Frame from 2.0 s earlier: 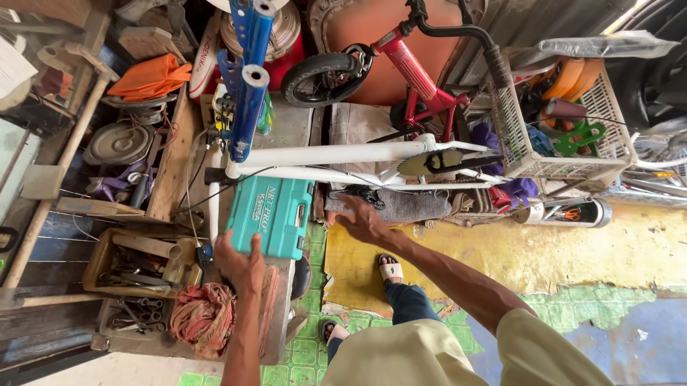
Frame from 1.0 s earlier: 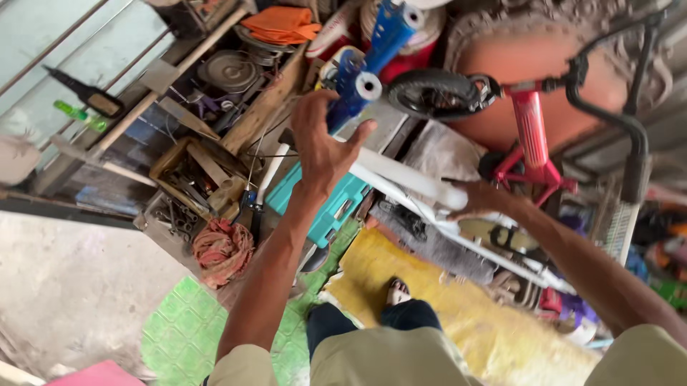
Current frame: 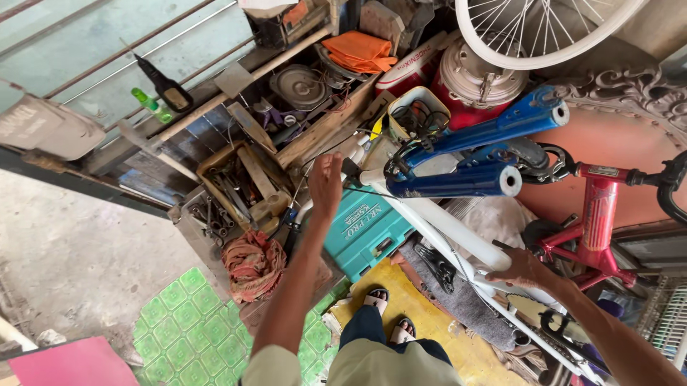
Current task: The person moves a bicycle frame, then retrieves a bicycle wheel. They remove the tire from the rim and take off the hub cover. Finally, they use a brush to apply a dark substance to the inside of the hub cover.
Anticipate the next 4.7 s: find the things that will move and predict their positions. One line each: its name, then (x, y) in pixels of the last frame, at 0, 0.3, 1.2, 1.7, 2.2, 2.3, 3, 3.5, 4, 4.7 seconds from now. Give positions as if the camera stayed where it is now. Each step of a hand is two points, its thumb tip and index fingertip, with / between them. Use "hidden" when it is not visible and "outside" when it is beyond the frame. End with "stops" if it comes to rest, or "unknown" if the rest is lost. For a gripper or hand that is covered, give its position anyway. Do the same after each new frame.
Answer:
white bicycle frame with blue fork: (442, 222) (446, 229) (458, 243) (457, 238) (460, 246) (461, 246) (464, 246) (476, 253) (469, 253) (497, 291)
left hand: (337, 153)/(337, 154) (364, 148)/(347, 150) (368, 160)/(356, 167) (366, 158)/(354, 166) (363, 160)/(351, 169) (362, 160)/(350, 168) (361, 148)/(348, 157) (363, 137)/(350, 142) (349, 129)/(338, 132) (383, 155)/(370, 154)
right hand: (485, 280)/(487, 252) (484, 282)/(488, 266) (498, 291)/(499, 264) (500, 296)/(506, 279) (499, 299)/(503, 284) (501, 302)/(505, 287) (502, 304)/(503, 274) (510, 307)/(512, 278) (516, 316)/(516, 291) (531, 363)/(539, 340)

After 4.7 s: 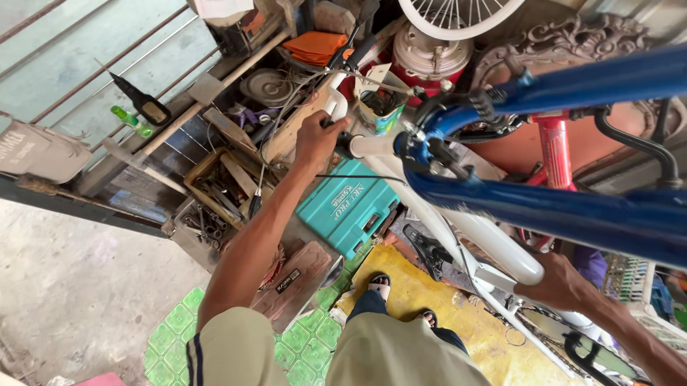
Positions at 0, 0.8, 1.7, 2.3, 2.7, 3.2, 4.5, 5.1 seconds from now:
white bicycle frame with blue fork: (472, 227) (512, 318) outside outside outside outside outside outside
left hand: (348, 121)/(338, 124) (401, 207)/(385, 210) (448, 312)/(432, 307) outside outside outside outside outside
right hand: (517, 290)/(521, 269) outside/(562, 371) outside outside outside outside outside outside

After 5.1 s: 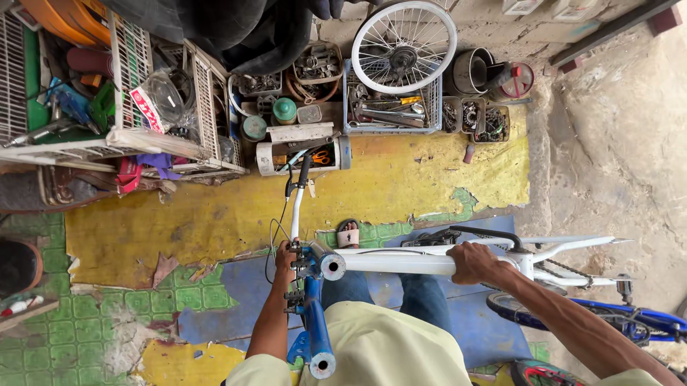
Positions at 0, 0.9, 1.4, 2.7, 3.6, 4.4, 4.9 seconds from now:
white bicycle frame with blue fork: (399, 262) (483, 235) (484, 220) (457, 202) (445, 197) (462, 199) (462, 199)
left hand: (304, 224)/(300, 235) (377, 202)/(372, 210) (382, 197)/(379, 205) (372, 191)/(368, 195) (368, 188)/(363, 187) (370, 218)/(369, 220) (379, 204)/(372, 209)
right hand: (459, 275)/(452, 262) (534, 246)/(523, 234) (525, 232)/(515, 218) (494, 210)/(488, 203) (482, 203)/(477, 197) (484, 218)/(482, 202) (527, 263)/(531, 254)

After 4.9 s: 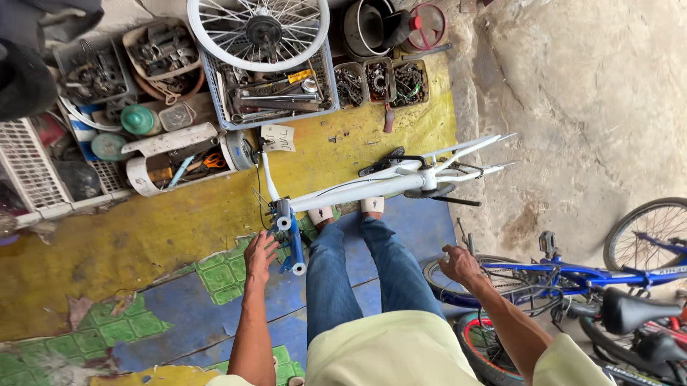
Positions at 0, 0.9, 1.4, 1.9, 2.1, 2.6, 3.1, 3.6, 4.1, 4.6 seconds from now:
left hand: (264, 224)/(265, 224) (284, 301)/(278, 295) (279, 330)/(272, 322) (242, 354)/(237, 343) (216, 368)/(213, 356) (164, 376)/(165, 362) (189, 344)/(171, 318) (195, 312)/(218, 303) (193, 336)/(198, 326) (172, 334)/(174, 324)
right hand: (434, 256)/(440, 243) (448, 272)/(452, 257) (443, 275)/(444, 261) (416, 294)/(420, 277) (383, 305)/(387, 286) (278, 349)/(280, 328) (284, 290)/(288, 260) (190, 353)/(185, 330) (224, 325)/(237, 302) (236, 299)/(252, 282)

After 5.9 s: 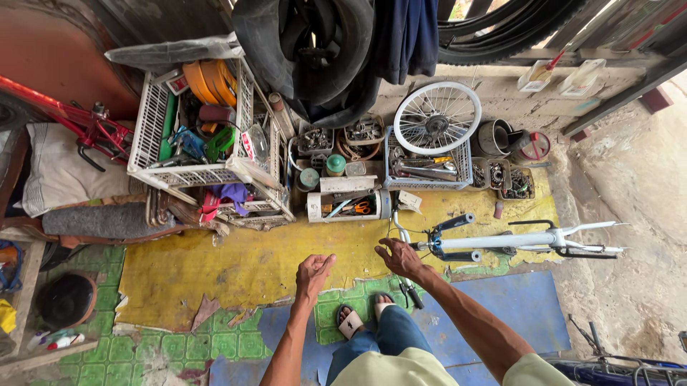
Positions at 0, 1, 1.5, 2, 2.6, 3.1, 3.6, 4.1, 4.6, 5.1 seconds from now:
white spoked bicycle wheel with black hub: (437, 119) (437, 119) (437, 119) (437, 119) (437, 119) (430, 130) (429, 140) (439, 141) (416, 148) (360, 193)
left hand: (336, 252)/(329, 255) (302, 242)/(299, 248) (295, 259)/(292, 262) (314, 236)/(307, 239) (363, 172)/(350, 171) (358, 169)/(345, 172) (347, 180)/(336, 187) (352, 186)/(341, 190) (357, 179)/(349, 182) (334, 195)/(314, 177)
right hand: (371, 244)/(376, 236) (353, 205)/(358, 201) (366, 232)/(371, 233) (367, 218)/(374, 216) (416, 127)/(420, 131) (429, 108)/(434, 112) (433, 91)/(435, 93) (435, 117)/(434, 118) (431, 127)/(427, 129) (376, 174)/(371, 171)

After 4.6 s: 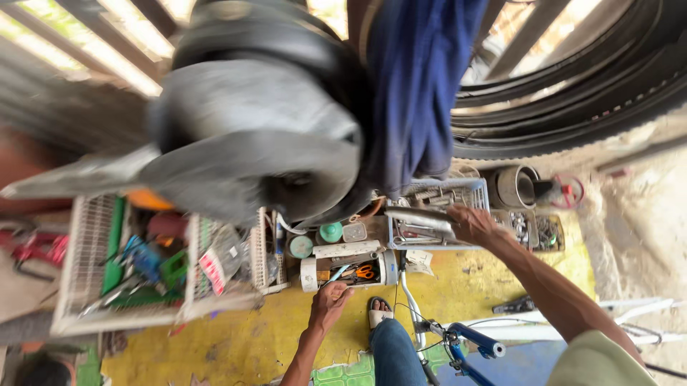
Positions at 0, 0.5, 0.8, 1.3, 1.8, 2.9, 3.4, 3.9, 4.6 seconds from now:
white spoked bicycle wheel with black hub: (427, 219) (357, 301) (317, 342) outside outside outside outside outside outside
left hand: (356, 285)/(347, 282) (326, 333)/(300, 299) outside/(236, 349) outside outside outside outside outside outside
right hand: (447, 213)/(442, 213) (379, 299)/(373, 292) (304, 359)/(313, 347) outside outside outside outside outside outside

